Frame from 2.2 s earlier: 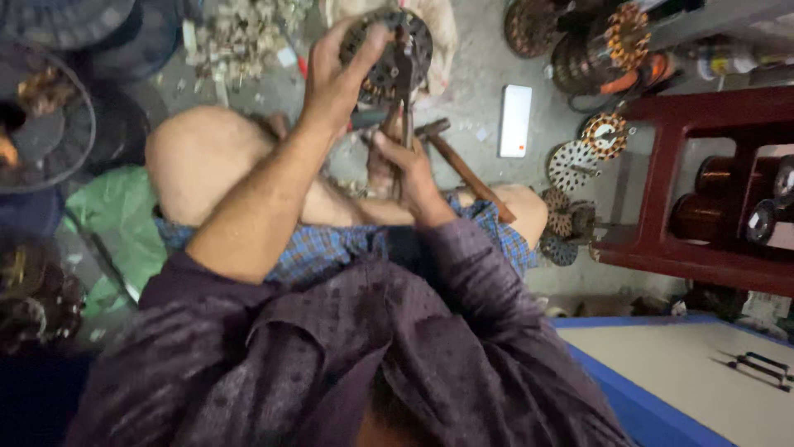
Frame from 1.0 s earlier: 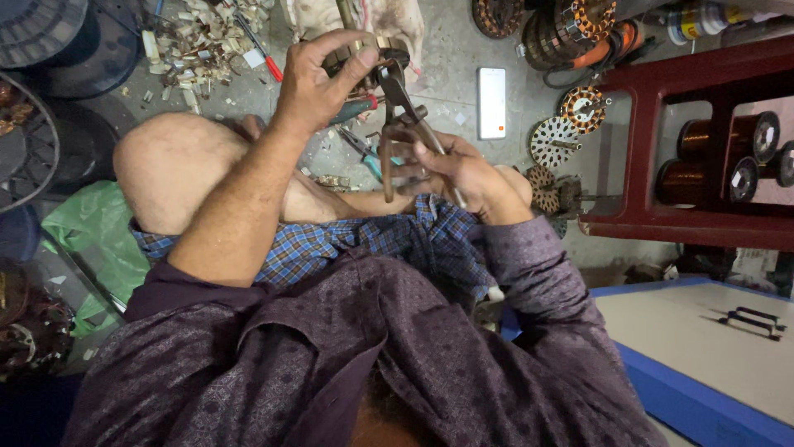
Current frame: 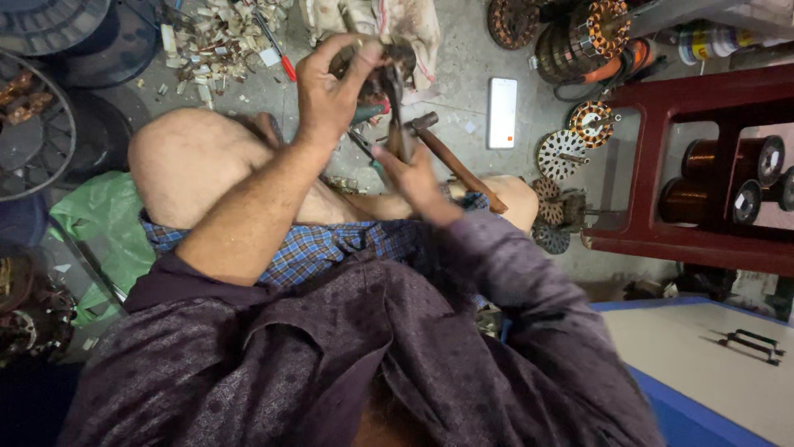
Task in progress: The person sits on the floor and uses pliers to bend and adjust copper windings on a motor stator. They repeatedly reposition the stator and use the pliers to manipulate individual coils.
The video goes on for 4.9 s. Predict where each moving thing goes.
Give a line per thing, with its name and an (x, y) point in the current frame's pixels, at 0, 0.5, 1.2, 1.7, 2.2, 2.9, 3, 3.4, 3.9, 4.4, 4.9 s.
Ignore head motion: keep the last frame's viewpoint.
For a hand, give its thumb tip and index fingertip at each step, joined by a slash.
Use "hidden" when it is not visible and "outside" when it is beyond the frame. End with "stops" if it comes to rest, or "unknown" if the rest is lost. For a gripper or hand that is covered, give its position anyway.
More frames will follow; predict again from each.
motor stator with copper windings and shaft: (372, 65) (371, 59) (384, 69) (384, 71) (389, 54) (364, 47) (367, 48) (380, 68) (379, 66) (367, 59) (363, 56)
large bare metal pincer pliers: (396, 118) (390, 109) (418, 131) (427, 138) (414, 123) (383, 106) (390, 108) (413, 124) (420, 131) (387, 100) (390, 102)
left hand: (373, 49)/(373, 43) (350, 27)/(357, 52) (398, 61)/(392, 56) (408, 73)/(396, 60) (387, 67)/(387, 42) (333, 17)/(346, 42) (340, 20)/(354, 37) (386, 49)/(381, 40) (395, 60)/(385, 44) (346, 23)/(354, 34) unknown
right hand: (372, 147)/(381, 155) (381, 132)/(376, 145) (423, 157)/(406, 139) (424, 168)/(417, 146) (397, 168)/(393, 164) (383, 131)/(374, 124) (391, 139)/(376, 117) (418, 147)/(401, 124) (417, 154)/(408, 145) (371, 126)/(384, 130) (393, 120)/(387, 131)

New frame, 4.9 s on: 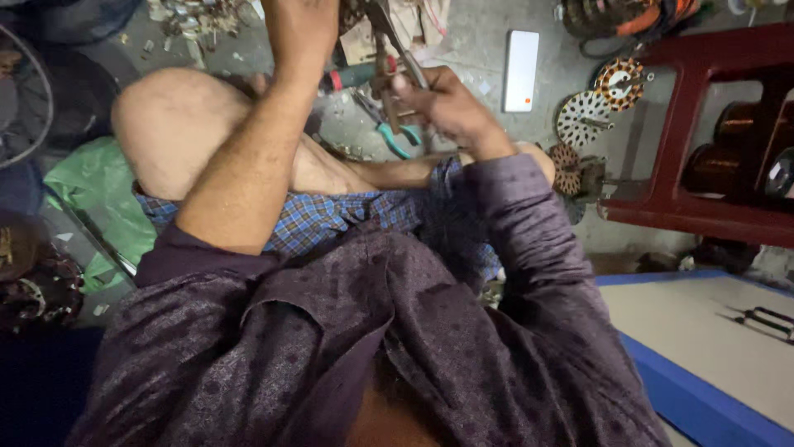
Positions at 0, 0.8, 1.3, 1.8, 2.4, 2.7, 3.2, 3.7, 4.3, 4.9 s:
motor stator with copper windings and shaft: outside outside outside (381, 9) (381, 12) (385, 22) (401, 16) (389, 27) (409, 20) (394, 30)
large bare metal pincer pliers: (393, 52) (459, 72) stops
teal-handled long-nose pliers: (387, 127) (389, 127) (429, 97) (422, 90) (417, 121) (431, 103) (416, 102) (442, 107) (420, 106) (443, 125)
right hand: (397, 76)/(391, 88) (398, 132)/(398, 119) (420, 114)/(416, 124) (414, 98)/(415, 127) (421, 133)/(402, 138) (432, 119)/(425, 129) (439, 105)/(406, 138) (439, 127)/(434, 136) (445, 108)/(420, 146) (438, 145)/(426, 155)

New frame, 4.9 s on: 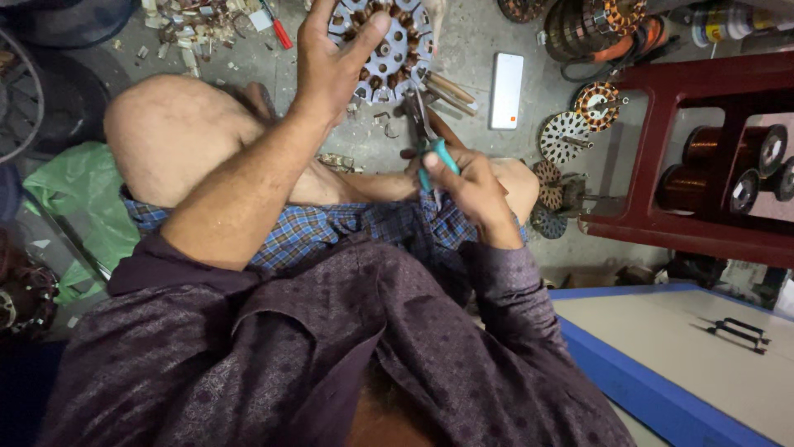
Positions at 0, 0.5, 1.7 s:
motor stator with copper windings and shaft: (381, 48) (393, 59) (397, 60)
teal-handled long-nose pliers: (429, 140) (411, 142) (414, 140)
left hand: (384, 21)/outside (397, 32)/(394, 1) (396, 40)/(389, 5)
right hand: (423, 158)/(411, 168) (436, 135)/(418, 178) (436, 136)/(424, 178)

